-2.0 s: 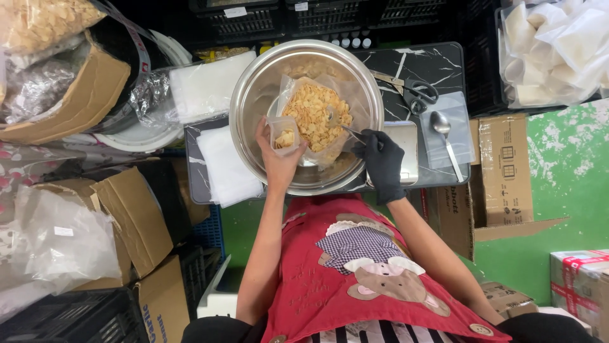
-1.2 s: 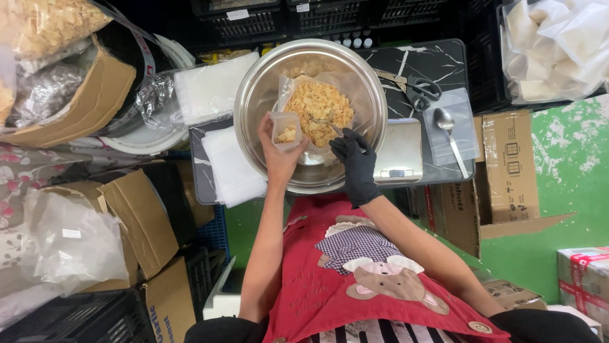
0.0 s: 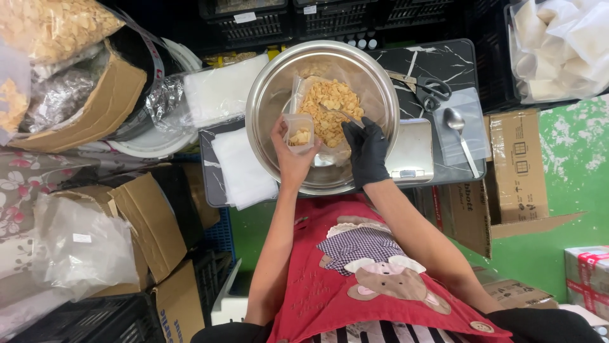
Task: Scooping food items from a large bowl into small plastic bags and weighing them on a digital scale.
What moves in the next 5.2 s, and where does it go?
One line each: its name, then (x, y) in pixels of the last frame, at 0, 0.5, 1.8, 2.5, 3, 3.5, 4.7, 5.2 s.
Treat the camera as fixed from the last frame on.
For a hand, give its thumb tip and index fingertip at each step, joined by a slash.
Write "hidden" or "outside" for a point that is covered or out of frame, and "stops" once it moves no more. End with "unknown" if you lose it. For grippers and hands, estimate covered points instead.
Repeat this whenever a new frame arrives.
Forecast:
large metal serving spoon: (350, 118) (359, 127) (539, 113) (563, 124) (598, 125) (580, 135) (371, 127) (381, 126)
small translucent plastic bag: (300, 133) (303, 132) (431, 140) (446, 146) stops
left hand: (323, 143)/(281, 115) (331, 146)/(283, 114) (461, 162)/(433, 99) (396, 143)/(382, 126) (342, 135)/(303, 156) (335, 135)/(296, 146) (332, 146)/(302, 139) (322, 145)/(289, 148)
right hand: (365, 121)/(362, 117) (382, 136)/(372, 129) outside/(600, 160) outside/(598, 151) outside (601, 192)/(597, 200) (396, 130)/(383, 126) (399, 136)/(388, 126)

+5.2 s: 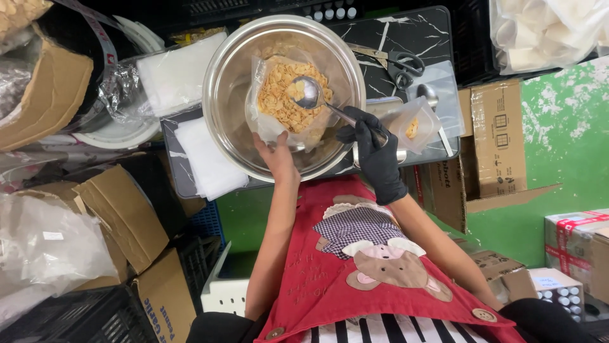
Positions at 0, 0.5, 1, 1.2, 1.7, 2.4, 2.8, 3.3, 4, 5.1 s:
large metal serving spoon: (338, 111) (349, 109) (406, 93) (427, 94) (482, 95) (486, 154) (485, 159) (526, 143) (388, 114) (316, 123)
small translucent plastic bag: (413, 127) (413, 127) (413, 127) (413, 127) (413, 127) (413, 127) (413, 127) (413, 127) (413, 127) (428, 111)
left hand: (286, 131)/(254, 134) (325, 183)/(335, 183) (314, 196)/(299, 202) (340, 203)/(325, 205) (294, 205)/(288, 202) (239, 182)/(223, 183) (251, 172)/(237, 173) (253, 169)/(237, 169) (266, 146)/(243, 146) (420, 87)/(415, 95)
right hand: (357, 121)/(346, 111) (377, 119)/(364, 108) (452, 112)/(445, 104) (483, 120)/(458, 102) (545, 122)/(523, 103) (543, 175)/(522, 161) (541, 180)/(522, 166) (608, 166)/(581, 159) (420, 141)/(412, 126) (468, 118)/(477, 118)

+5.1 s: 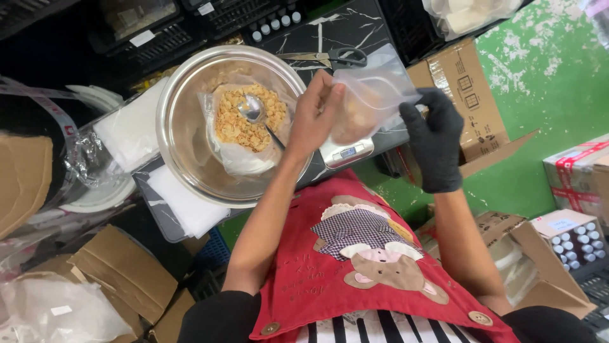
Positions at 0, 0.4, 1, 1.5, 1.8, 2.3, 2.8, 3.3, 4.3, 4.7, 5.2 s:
small translucent plastic bag: (364, 103) (343, 138) (290, 131) (206, 158) (115, 209) (385, 121) (513, 161) (480, 131) hidden hidden hidden
small translucent plastic bag: hidden hidden hidden hidden hidden (174, 200) (133, 194) (245, 78) (249, 171) (225, 166) (220, 144)
left hand: (341, 86)/(341, 94) (299, 122)/(296, 137) (233, 137)/(239, 140) (180, 143)/(185, 144) (58, 226)/(64, 175) (196, 205)/(162, 221) (147, 251)/(140, 236) (323, 177)/(315, 166) (297, 190)/(277, 201) (249, 183)/(246, 186) (235, 178)/(237, 181)
right hand: (400, 102)/(410, 99) (381, 102)/(402, 83) (311, 81)/(319, 60) (176, 122)/(197, 110) (131, 164)/(131, 174) (417, 136)/(425, 142) (533, 163)/(531, 169) (445, 154)/(442, 142) (291, 200)/(289, 194) (259, 176)/(275, 171) (261, 164)/(270, 164)

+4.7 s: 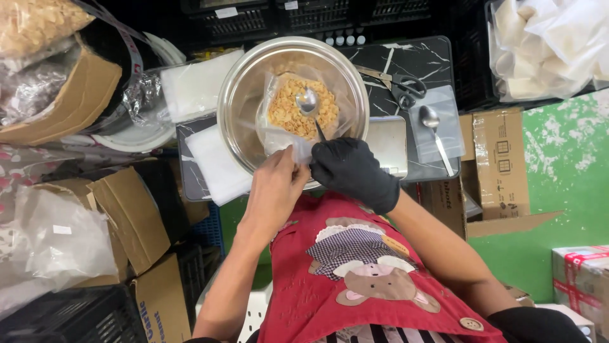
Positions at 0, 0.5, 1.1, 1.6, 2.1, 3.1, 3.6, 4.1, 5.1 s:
large metal serving spoon: (317, 124) (317, 124) (317, 124) (317, 124) (317, 124) (317, 124) (317, 124) (317, 124) (335, 99)
small translucent plastic bag: (284, 141) (285, 121) (282, 67) (264, 89) (284, 109) (270, 143) (292, 183) (277, 176) (306, 148)
left hand: (301, 163)/(297, 165) (291, 154)/(291, 157) (296, 141)/(294, 118) (296, 131)/(280, 101) (239, 105)/(233, 110) (229, 133)/(222, 143) (200, 146)/(220, 139) (302, 174)/(298, 148) (284, 105)/(282, 127)
right hand: (308, 160)/(324, 162) (311, 152)/(318, 155) (322, 105)/(322, 112) (305, 92)/(299, 106) (318, 97)/(310, 124) (299, 139)/(294, 157) (317, 152)/(320, 169) (319, 140)/(319, 136) (346, 105)/(341, 95)

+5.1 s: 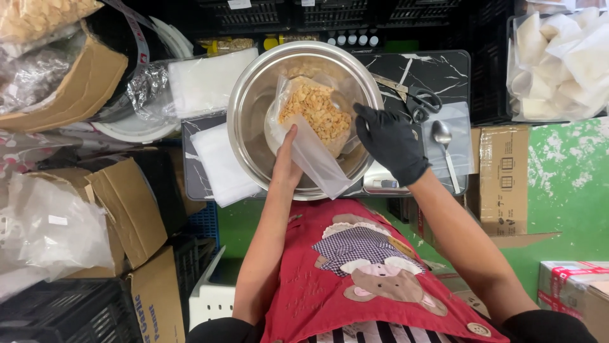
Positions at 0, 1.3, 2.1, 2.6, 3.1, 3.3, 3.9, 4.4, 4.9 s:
large metal serving spoon: (350, 114) (347, 134) (392, 121) (365, 142) (353, 110) (342, 127) (346, 130) (365, 127) (365, 133)
small translucent plastic bag: (316, 159) (314, 167) (288, 119) (319, 111) (290, 141) (293, 141) (296, 138) (274, 124) (322, 107)
left hand: (298, 117)/(291, 134) (299, 126)/(292, 137) (318, 144)/(270, 92) (334, 132)/(299, 84) (295, 114)/(264, 118) (288, 113)/(268, 122) (303, 117)/(281, 115) (303, 138)/(257, 106) (340, 132)/(302, 78)
right hand: (361, 121)/(357, 111) (374, 141)/(362, 135) (434, 128)/(424, 124) (378, 168)/(377, 159) (365, 136)/(361, 119) (357, 148)/(352, 134) (371, 134)/(360, 130) (394, 132)/(386, 125) (395, 152)/(391, 142)

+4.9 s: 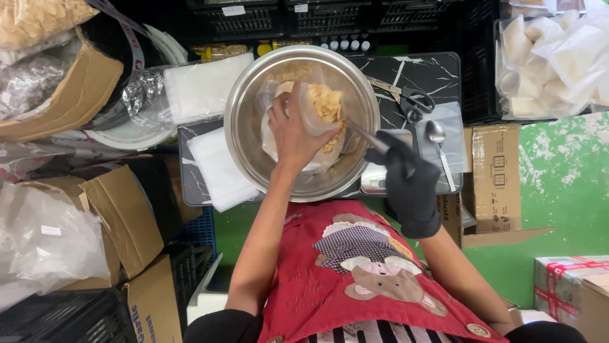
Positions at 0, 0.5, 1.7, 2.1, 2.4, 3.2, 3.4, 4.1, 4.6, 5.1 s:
large metal serving spoon: (362, 132) (373, 112) (347, 128) (370, 124) (361, 135) (341, 122) (340, 137) (360, 127) (363, 134) (356, 117)
small translucent plastic bag: (318, 110) (278, 131) (277, 126) (288, 121) (322, 111) (285, 135) (290, 139) (277, 122) (318, 113) (298, 123)
left hand: (336, 133)/(297, 82) (301, 130)/(260, 108) (304, 135)/(267, 111) (312, 138)/(271, 101) (338, 135)/(305, 88) (300, 116)/(267, 106) (303, 124)/(272, 111) (303, 136)/(264, 105) (330, 134)/(295, 92) (318, 139)/(284, 100)
right hand: (391, 151)/(387, 141) (385, 131)/(378, 117) (376, 132)/(363, 127) (403, 129)/(415, 118) (390, 151)/(379, 139) (352, 143)/(346, 125) (356, 140)/(345, 133) (395, 132)/(381, 127) (386, 148)/(377, 136) (378, 144)/(370, 129)

